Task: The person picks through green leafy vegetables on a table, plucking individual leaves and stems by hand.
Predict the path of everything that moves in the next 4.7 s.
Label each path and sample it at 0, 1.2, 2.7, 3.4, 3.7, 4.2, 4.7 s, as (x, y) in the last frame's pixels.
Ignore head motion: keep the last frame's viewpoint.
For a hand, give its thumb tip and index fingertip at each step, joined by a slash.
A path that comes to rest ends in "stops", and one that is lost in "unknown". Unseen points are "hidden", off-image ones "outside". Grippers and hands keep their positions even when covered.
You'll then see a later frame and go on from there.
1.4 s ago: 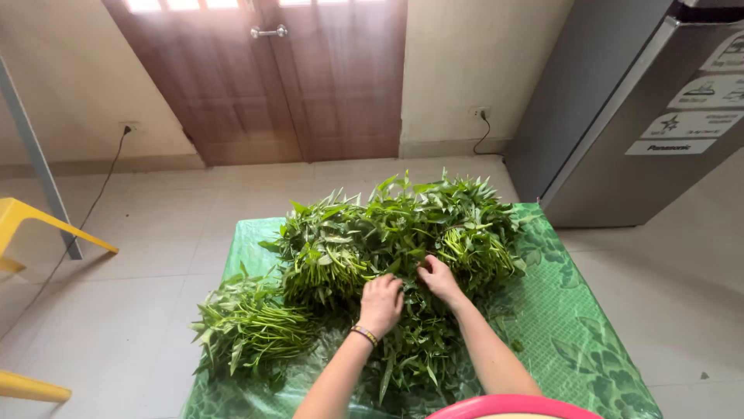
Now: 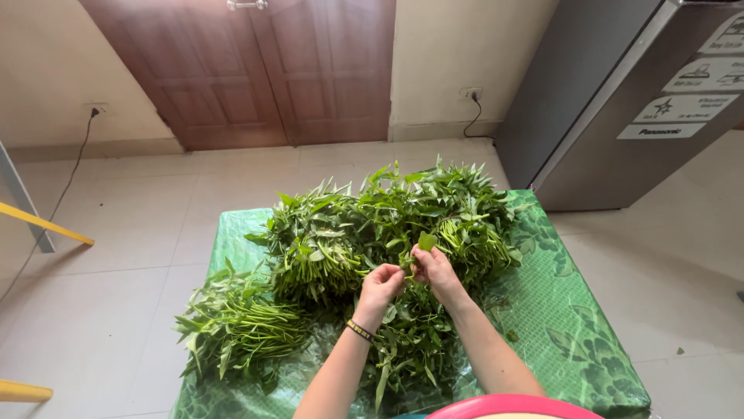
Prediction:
small bunch of leafy green stems: (409, 258) (386, 290) (360, 268) (373, 276) (373, 266) (375, 259) (372, 256)
left hand: (403, 272)/(404, 273) (384, 281)/(386, 282) (356, 266)/(362, 266) (366, 268)/(369, 270) (380, 272)/(373, 275) (368, 269)/(373, 270) (375, 271)/(376, 266)
right hand: (419, 250)/(415, 253) (406, 247)/(402, 250) (407, 252)/(406, 241) (389, 283)/(396, 281) (387, 286)/(392, 281) (391, 276)/(397, 264) (391, 273)/(388, 263)

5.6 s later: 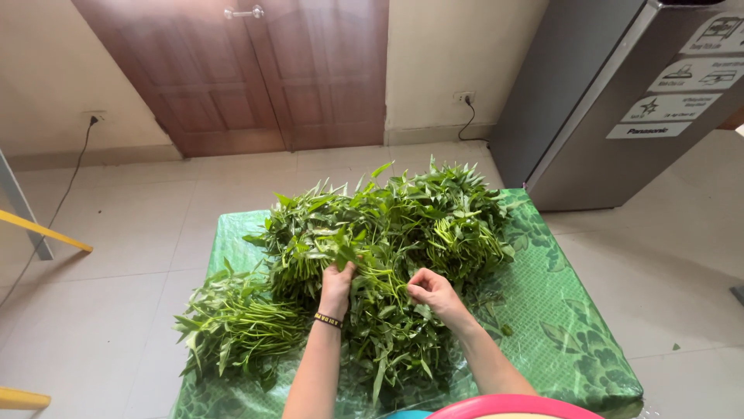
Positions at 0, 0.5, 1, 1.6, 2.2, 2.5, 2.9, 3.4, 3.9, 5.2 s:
small bunch of leafy green stems: (346, 254) (365, 256) (360, 256) (349, 257) (357, 256) (345, 251) (343, 248) (348, 250) (345, 243) (326, 249)
right hand: (410, 287)/(412, 287) (385, 273)/(384, 279) (385, 287)/(382, 272) (402, 285)/(406, 294) (386, 279)/(382, 271) (392, 282)/(392, 280) (392, 286)/(387, 288) (393, 285)/(394, 283) (383, 287)/(381, 292) (376, 284)/(384, 277)

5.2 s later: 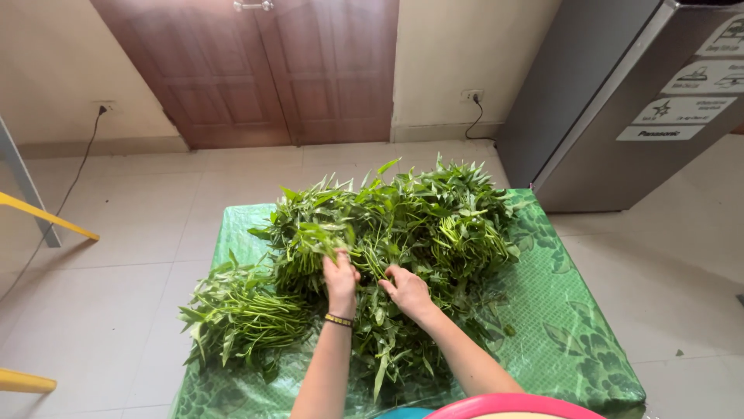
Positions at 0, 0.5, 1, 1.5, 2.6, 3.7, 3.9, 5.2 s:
small bunch of leafy green stems: (331, 244) (359, 255) (369, 254) (374, 250) (325, 243) (371, 253) (377, 253) (332, 242)
left hand: (344, 252)/(347, 253) (373, 261)/(374, 262) (377, 264)/(379, 268) (377, 264)/(377, 271) (334, 245)/(341, 250) (386, 266)/(386, 266) (390, 267)/(389, 269) (339, 245)/(343, 248)
right hand: (380, 281)/(388, 274) (381, 276)/(382, 278) (381, 274)/(384, 274) (392, 264)/(387, 261) (403, 304)/(406, 312) (410, 263)/(408, 259) (401, 263)/(396, 262) (379, 288)/(387, 286)

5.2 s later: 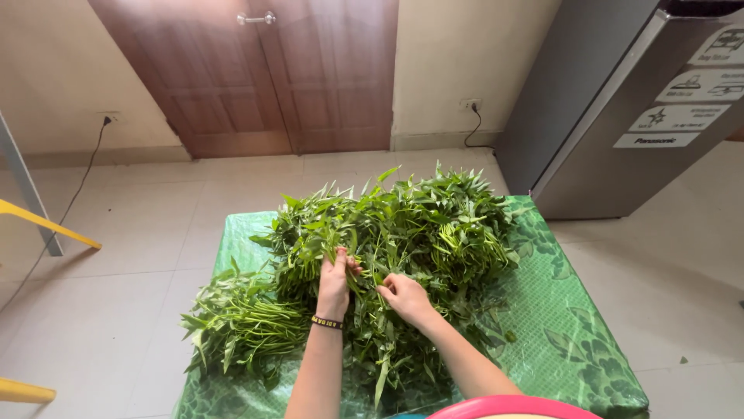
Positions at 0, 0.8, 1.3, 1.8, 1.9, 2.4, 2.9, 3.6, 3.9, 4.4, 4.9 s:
small bunch of leafy green stems: (334, 244) (361, 250) (348, 248) (336, 246) (352, 251) (332, 248) (366, 252) (357, 250) (340, 243) (330, 242) (381, 253)
left hand: (340, 247)/(344, 250) (373, 262)/(374, 262) (363, 258)/(365, 259) (353, 255)/(355, 255) (362, 259)/(364, 258) (347, 256)/(353, 258) (377, 264)/(378, 268) (370, 258)/(370, 254) (357, 251)/(358, 256) (346, 249)/(351, 254) (393, 270)/(393, 271)
right hand: (380, 291)/(388, 289) (383, 285)/(383, 284) (382, 290)/(380, 290) (388, 296)/(389, 305) (390, 297)/(389, 301) (411, 269)/(410, 264) (391, 288)/(395, 282) (389, 291)/(392, 291) (404, 287)/(405, 274) (406, 275)/(408, 275) (402, 257)/(403, 260)

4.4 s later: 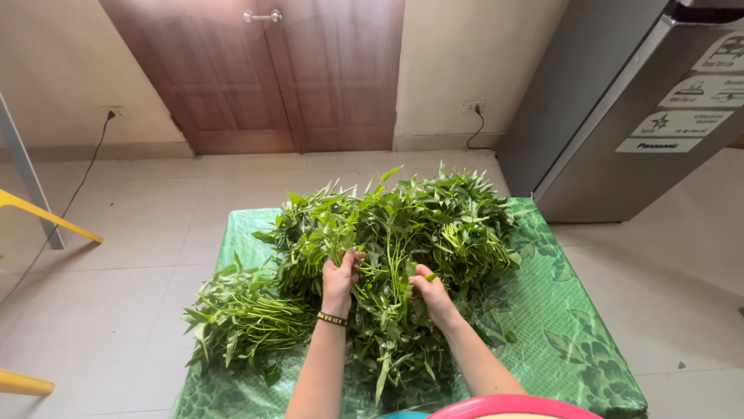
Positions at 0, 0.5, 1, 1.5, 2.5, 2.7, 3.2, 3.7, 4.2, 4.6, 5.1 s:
small bunch of leafy green stems: (335, 242) (385, 255) (367, 246) (345, 246) (381, 253) (382, 242) (354, 238) (342, 233) (351, 235) (333, 231) (366, 241)
left hand: (351, 249)/(355, 254) (396, 272)/(396, 272) (379, 260)/(381, 266) (359, 256)/(362, 260) (393, 266)/(394, 269) (391, 265)/(392, 272) (369, 251)/(370, 257) (357, 244)/(361, 250) (362, 244)/(368, 249) (346, 242)/(350, 247) (376, 256)/(378, 264)
right hand: (409, 277)/(411, 277) (406, 259)/(406, 262) (395, 291)/(396, 296) (408, 282)/(409, 285) (393, 290)/(392, 288) (400, 274)/(398, 267) (406, 287)/(405, 276) (397, 300)/(397, 304) (389, 280)/(387, 288) (408, 270)/(411, 270) (388, 293)/(391, 283)

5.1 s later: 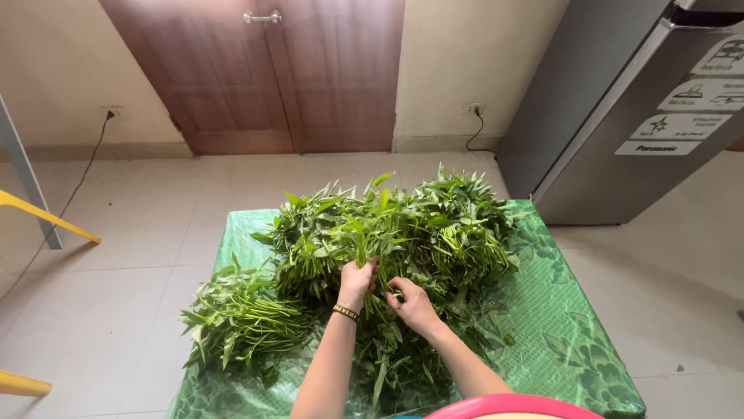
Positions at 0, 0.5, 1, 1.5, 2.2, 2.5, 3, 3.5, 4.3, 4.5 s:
small bunch of leafy green stems: (364, 242) (371, 247) (362, 239) (352, 236) (364, 239) (362, 233) (347, 238) (341, 235) (359, 243) (380, 243)
left hand: (374, 257)/(376, 265) (383, 269)/(381, 266) (371, 256)/(377, 259) (360, 251)/(364, 254) (376, 256)/(379, 257) (371, 254)/(375, 258) (359, 252)/(363, 254) (353, 255)/(354, 257) (369, 256)/(374, 260) (384, 267)/(390, 268)
right hand: (386, 294)/(389, 284) (388, 278)/(393, 275) (401, 289)/(400, 291) (397, 296)/(399, 305) (389, 293)/(393, 294) (390, 298)/(394, 300) (410, 299)/(416, 307) (476, 271)/(474, 279) (408, 303)/(412, 313) (407, 298)/(412, 307)

